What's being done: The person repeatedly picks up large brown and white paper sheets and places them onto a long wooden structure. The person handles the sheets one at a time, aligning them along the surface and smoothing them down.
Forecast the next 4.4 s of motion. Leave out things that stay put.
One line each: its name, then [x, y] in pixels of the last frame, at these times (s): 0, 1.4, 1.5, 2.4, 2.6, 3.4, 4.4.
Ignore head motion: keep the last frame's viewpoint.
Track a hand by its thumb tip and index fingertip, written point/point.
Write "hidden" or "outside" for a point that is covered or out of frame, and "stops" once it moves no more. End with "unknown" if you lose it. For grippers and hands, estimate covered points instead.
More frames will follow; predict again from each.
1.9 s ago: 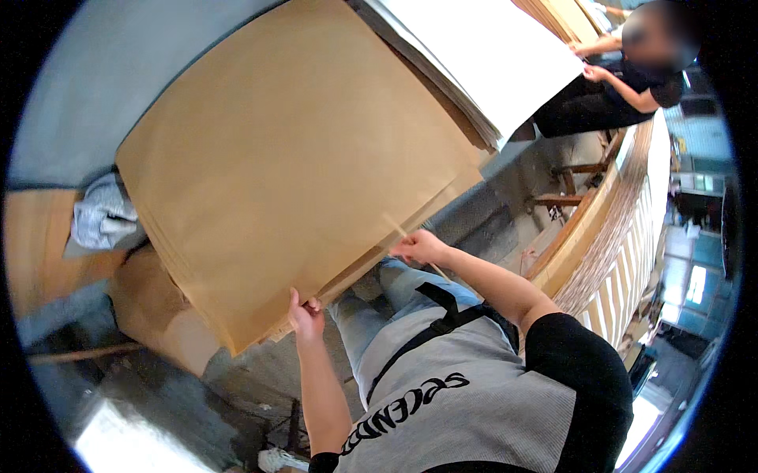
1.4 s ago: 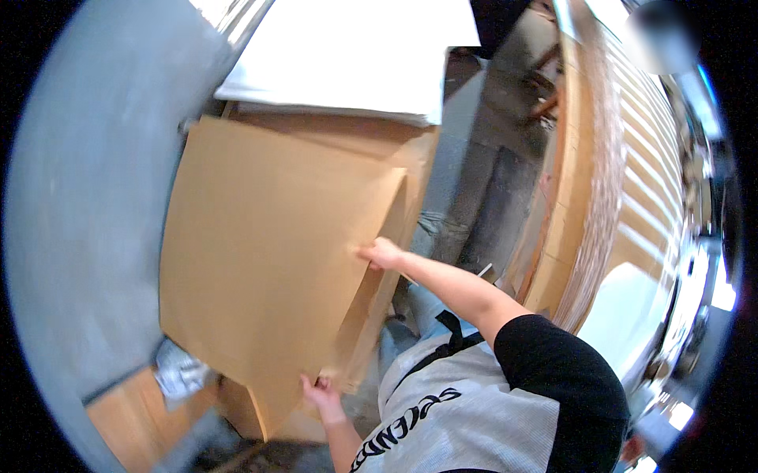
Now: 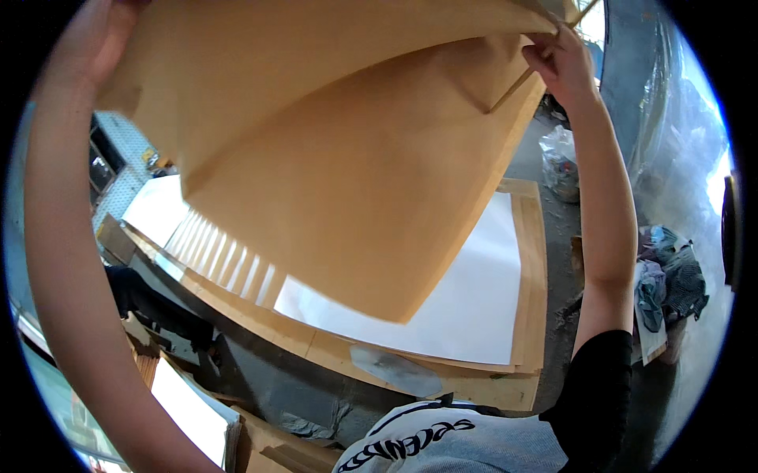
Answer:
thin wooden stick: [539, 61] [478, 371] [477, 370] [492, 368] [491, 369] [495, 368] [496, 359]
bunch of brown paper sheets: [349, 142] [401, 255] [400, 254] [385, 267] [385, 268] [391, 266] [406, 266]
left hand: outside [366, 323]/[374, 323] [364, 323]/[373, 323] [310, 314]/[314, 319] [312, 314]/[316, 321] [314, 316]/[316, 323] [346, 334]/[346, 328]
right hand: [556, 25]/[540, 14] [489, 352]/[484, 350] [487, 351]/[483, 348] [497, 348]/[491, 347] [498, 349]/[493, 348] [499, 348]/[495, 349] [490, 346]/[485, 351]

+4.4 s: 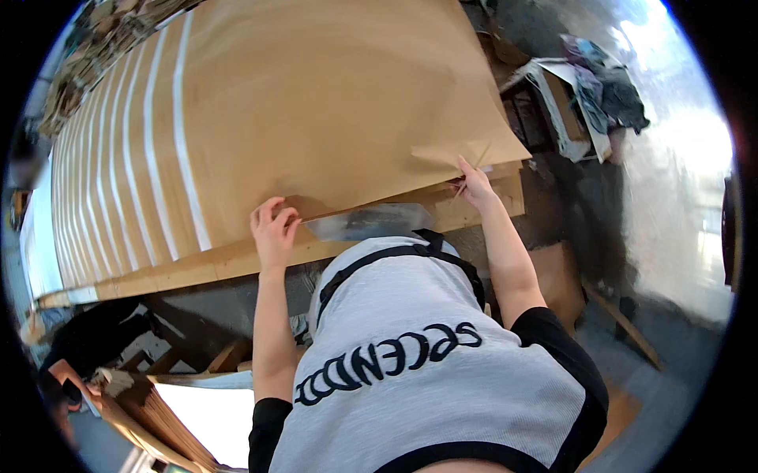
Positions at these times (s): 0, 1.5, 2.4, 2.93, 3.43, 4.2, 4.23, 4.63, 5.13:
thin wooden stick: [473, 171] hidden [342, 170] [330, 312] [328, 392] [397, 391] [400, 392] [484, 396] [480, 398]
bunch of brown paper sheets: [338, 95] [348, 88] [419, 19] [419, 19] [419, 19] [419, 19] [419, 19] [419, 19] hidden
gray oblong plastic sheet: [367, 221] [365, 226] [242, 206] [234, 202] hidden hidden hidden hidden hidden
bunch of brown paper sheets: [309, 459] [309, 459] [309, 459] [309, 459] [309, 459] [456, 416] [456, 415] [492, 419] [484, 427]
left hand: [297, 223]/[294, 216] [296, 226]/[294, 218] [379, 345]/[373, 343] [390, 358]/[389, 354] [421, 338]/[414, 329] [416, 344]/[411, 340] [419, 344]/[414, 339] [481, 336]/[477, 335] [504, 345]/[502, 353]
right hand: [461, 158]/[454, 165] [415, 226]/[414, 209] [325, 193]/[322, 182] [254, 268]/[247, 258] [336, 399]/[338, 391] [396, 394]/[397, 391] [400, 395]/[401, 392] [486, 395]/[492, 391] [480, 399]/[485, 396]

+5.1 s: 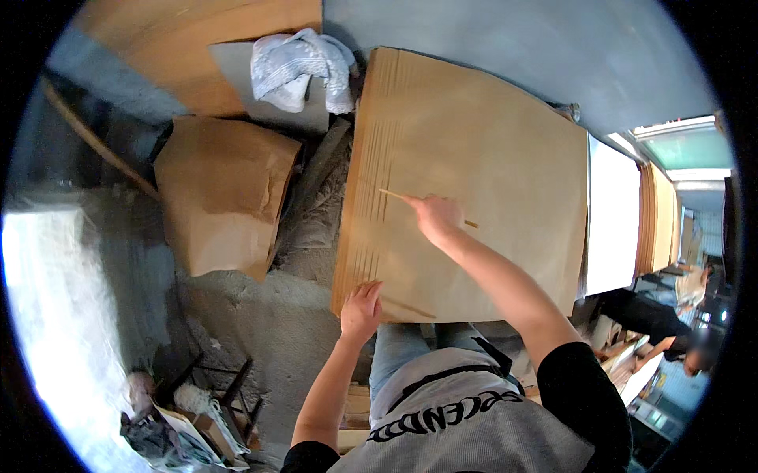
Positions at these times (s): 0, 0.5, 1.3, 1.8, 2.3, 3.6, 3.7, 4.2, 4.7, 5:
thin wooden stick: [429, 207] [439, 232] [443, 262] [484, 267] [492, 334] hidden hidden [576, 302] [572, 298] [577, 305]
bunch of brown paper sheets: [468, 189] [486, 186] [490, 208] [493, 235] [521, 249] [537, 216] [549, 230] [534, 235] [531, 233] [540, 231]
large white paper sheet: [612, 219] [612, 219] [612, 219] [612, 219] [612, 219] [612, 219] [612, 219] [590, 221] [584, 229] [584, 230]
left hand: [377, 300]/[380, 284] [362, 301]/[365, 292] [359, 235]/[357, 233] [365, 267]/[362, 261] [440, 302]/[440, 303] [421, 307]/[421, 312] [422, 315]/[422, 320] [408, 313]/[410, 319] [410, 319]/[411, 323] [417, 319]/[415, 323]
right hand: [433, 210]/[416, 199] [437, 236]/[424, 226] [443, 270]/[431, 260] [478, 266]/[474, 259] [483, 343]/[476, 339] [533, 303]/[529, 306] [536, 308]/[531, 318] [571, 301]/[570, 303] [568, 294]/[567, 296] [574, 293]/[572, 296]

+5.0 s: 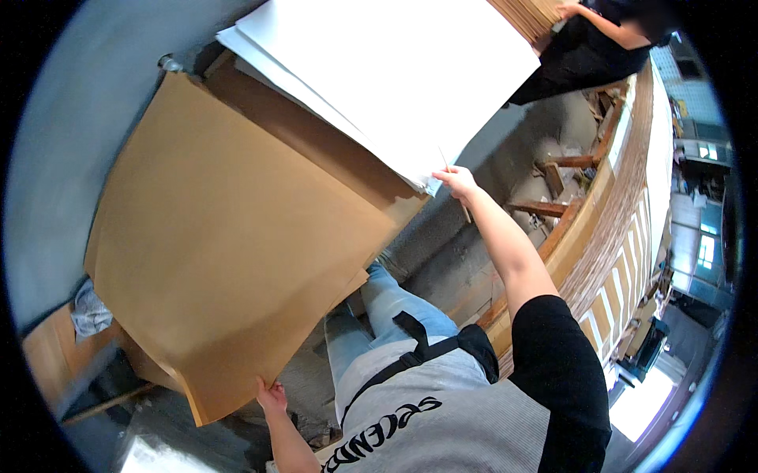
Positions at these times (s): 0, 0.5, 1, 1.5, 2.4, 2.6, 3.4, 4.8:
thin wooden stick: [455, 183] [339, 271] [216, 359] [244, 375] [350, 264] [381, 231] hidden [374, 286]
bunch of brown paper sheets: [231, 242] [209, 255] [163, 300] [223, 286] [301, 337] [224, 390] [217, 374] [158, 366]
large white paper sheet: [391, 77] [373, 48] [219, 308] [183, 315] [204, 277] [207, 284] [226, 294] [223, 286]
left hand: [255, 377]/[263, 375] [272, 363]/[279, 360] [276, 356]/[287, 356] [282, 358]/[288, 357] [250, 380]/[257, 381] [247, 378]/[254, 379] [259, 389]/[266, 390] [251, 399]/[259, 399]
right hand: [433, 176]/[437, 178] [441, 117]/[439, 122] [223, 371]/[226, 365] [244, 384]/[248, 379] [356, 210]/[363, 219] [361, 218]/[368, 218] [398, 227]/[403, 232] [360, 287]/[366, 295]

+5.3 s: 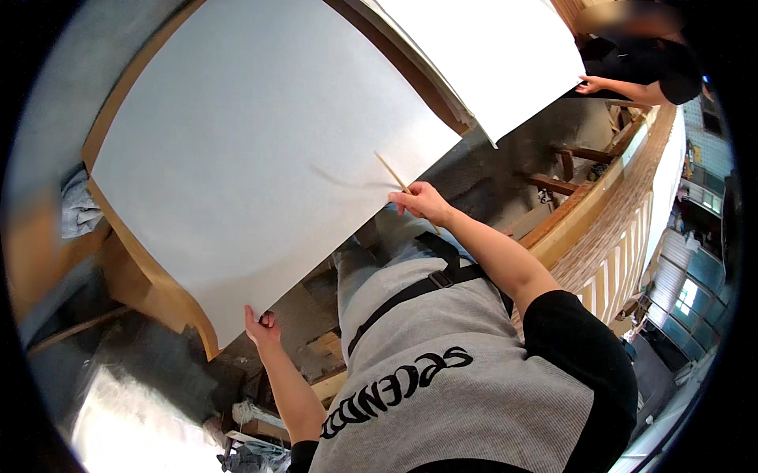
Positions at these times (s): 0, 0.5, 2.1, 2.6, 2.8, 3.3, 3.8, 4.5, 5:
thin wooden stick: [409, 193] [442, 158] hidden hidden hidden hidden [637, 193] stops
bunch of brown paper sheets: [142, 266] [145, 73] [727, 230] [721, 233] [721, 240] [704, 204] [667, 187] [665, 184] [667, 180]
large white paper sheet: [267, 160] [298, 131] hidden hidden hidden [690, 219] [654, 210] [651, 208] [656, 199]
left hand: [244, 306]/[252, 303] [136, 300]/[138, 280] unknown
right hand: [394, 198]/[404, 208] [424, 160]/[427, 178] unknown

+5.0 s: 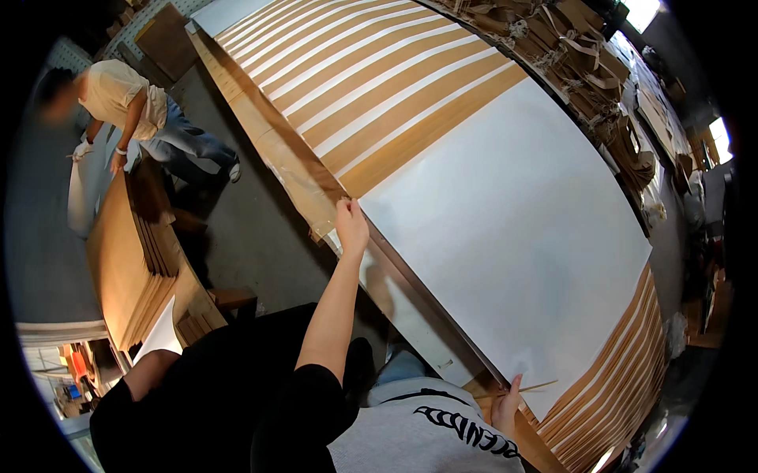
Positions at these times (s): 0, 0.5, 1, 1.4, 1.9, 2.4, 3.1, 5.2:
thin wooden stick: [521, 389] [518, 391] [511, 395] [507, 390] [516, 408] [523, 421] [535, 416] [570, 380]
bunch of brown paper sheets: [432, 128] [435, 131] [442, 126] [453, 124] [465, 143] [483, 160] [518, 183] [449, 129]
large white paper sheet: [515, 242] [517, 243] [524, 237] [533, 240] [530, 268] [532, 285] [547, 293] [542, 256]
left hand: [353, 202]/[355, 208] [355, 198]/[353, 203] [355, 197]/[350, 203] [373, 216]/[369, 217] [423, 291]/[429, 284] [422, 291]/[427, 283] [418, 282]/[422, 276] [408, 197]/[383, 174]
right hand: [522, 376]/[512, 372] [524, 377]/[510, 378] [520, 379]/[505, 382] [512, 377]/[508, 376] [533, 393]/[521, 391] [534, 400]/[529, 400] [543, 399]/[530, 400] [559, 370]/[561, 363]

